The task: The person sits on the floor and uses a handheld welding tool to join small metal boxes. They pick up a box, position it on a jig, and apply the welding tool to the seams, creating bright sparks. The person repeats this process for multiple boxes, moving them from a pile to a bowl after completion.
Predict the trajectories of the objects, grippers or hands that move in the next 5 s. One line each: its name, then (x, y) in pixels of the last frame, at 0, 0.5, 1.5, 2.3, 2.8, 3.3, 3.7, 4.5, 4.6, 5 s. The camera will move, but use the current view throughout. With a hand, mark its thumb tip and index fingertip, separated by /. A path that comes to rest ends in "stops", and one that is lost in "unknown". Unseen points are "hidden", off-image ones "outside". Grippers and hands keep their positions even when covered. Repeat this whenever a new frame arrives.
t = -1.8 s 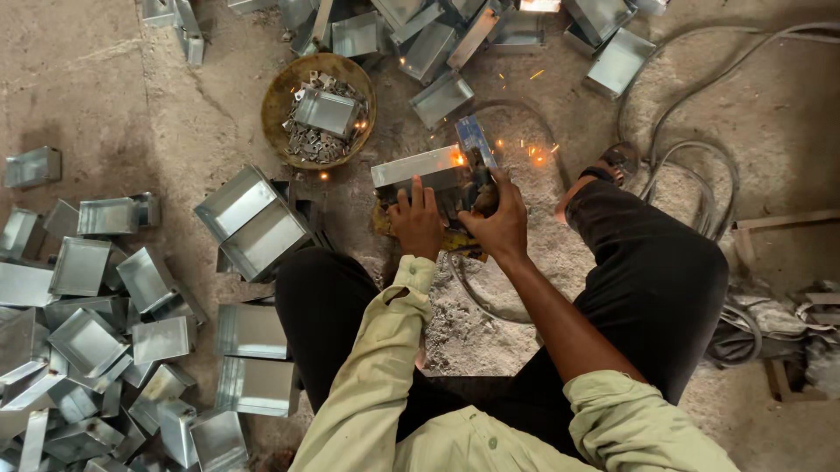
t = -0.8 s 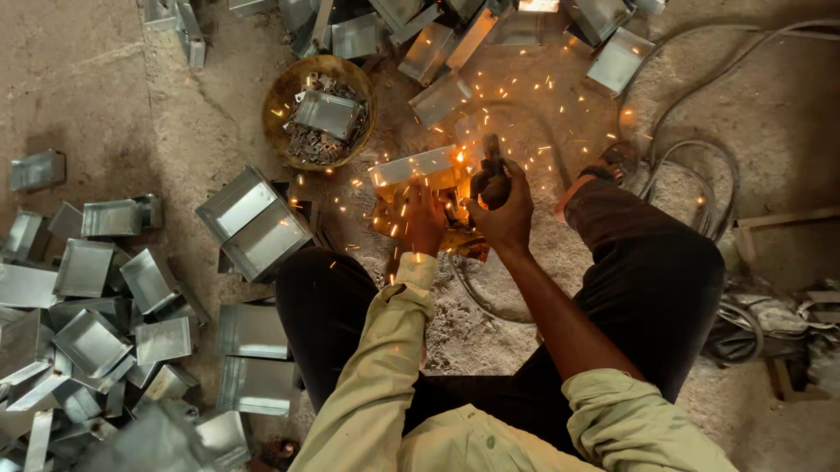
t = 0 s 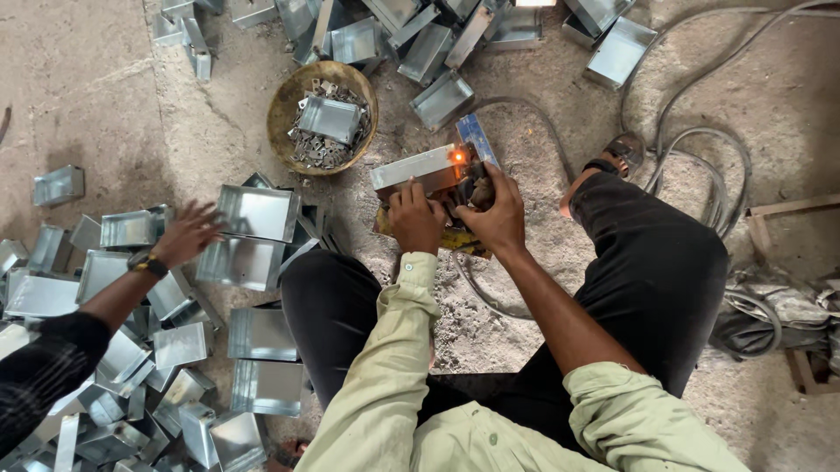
left hand: (430, 200)/(419, 185) (431, 202)/(421, 187) (410, 177)/(397, 184) (408, 161)/(418, 158) (400, 150)/(403, 137) (370, 139)/(357, 123) (359, 121)/(348, 106) (361, 120)/(354, 109) stops

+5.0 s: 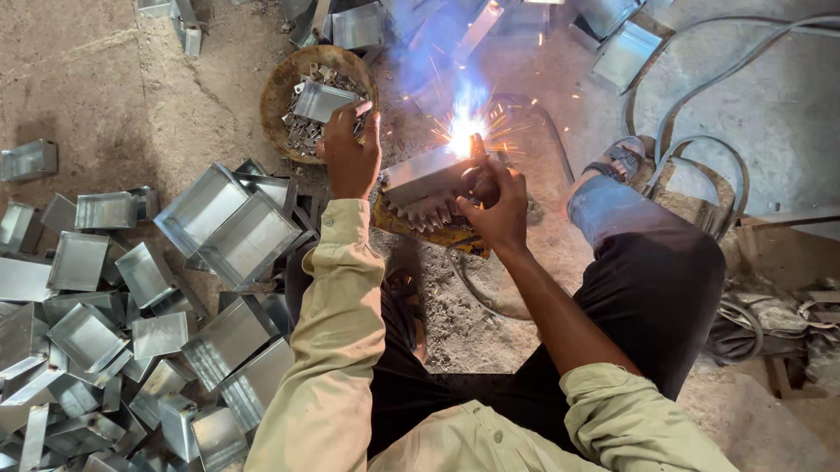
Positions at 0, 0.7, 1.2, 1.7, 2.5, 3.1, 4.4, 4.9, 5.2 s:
handheld welding electrode holder: (482, 176) (496, 174) (499, 171) (510, 165) (502, 183) (491, 188) (489, 185) (489, 190) (507, 177)
galvanized sheet metal box: (427, 176) (438, 173) (39, 237) (48, 305) stops
galvanized sheet metal box: (261, 383) (261, 383) (266, 383) (271, 383) (407, 167) (439, 177) (432, 180) stops
left hand: (373, 119)/(363, 107) (420, 178)/(424, 159) (129, 258)/(76, 271) (293, 407)/(297, 397) (398, 188)/(388, 150) (430, 192)/(422, 148) (392, 146)/(380, 122) (392, 143)/(375, 118) (390, 137)/(370, 116)
right hand: (464, 201)/(491, 163) (468, 194)/(505, 162) (474, 191)/(509, 160) (489, 184)/(523, 156) (477, 203)/(517, 173) (470, 211)/(500, 169) (467, 209)/(496, 168) (469, 208)/(499, 170) (483, 197)/(517, 163)

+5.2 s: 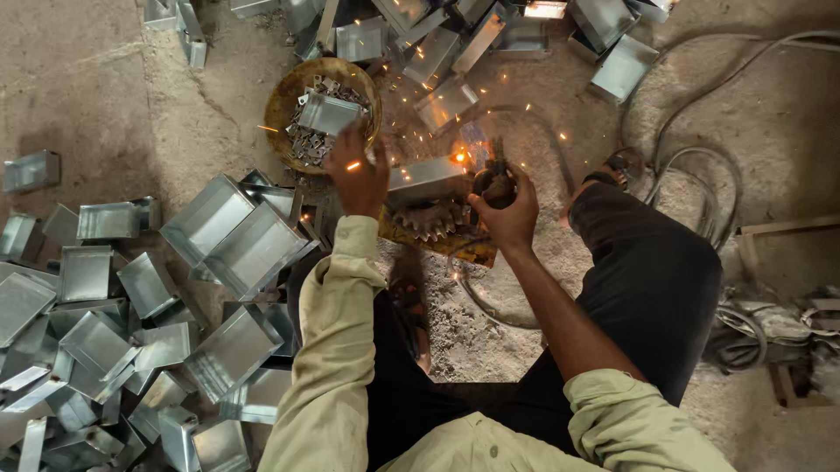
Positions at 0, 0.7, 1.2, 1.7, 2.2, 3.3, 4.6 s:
handheld welding electrode holder: (496, 178) (495, 181) (483, 191) (480, 192) (480, 193) (484, 186) (484, 186)
galvanized sheet metal box: (424, 181) (410, 149) (416, 167) (416, 165) (415, 166) (421, 164) (432, 177)
left hand: (381, 137)/(361, 116) (410, 152)/(403, 153) (409, 168)/(416, 169) (409, 167)/(412, 173) (386, 175)/(397, 174) (390, 168)/(402, 173) (424, 164)/(427, 145)
right hand: (472, 198)/(506, 164) (471, 201)/(505, 166) (460, 217)/(491, 177) (459, 218)/(487, 177) (462, 215)/(485, 177) (465, 210)/(493, 173) (467, 210)/(496, 172)

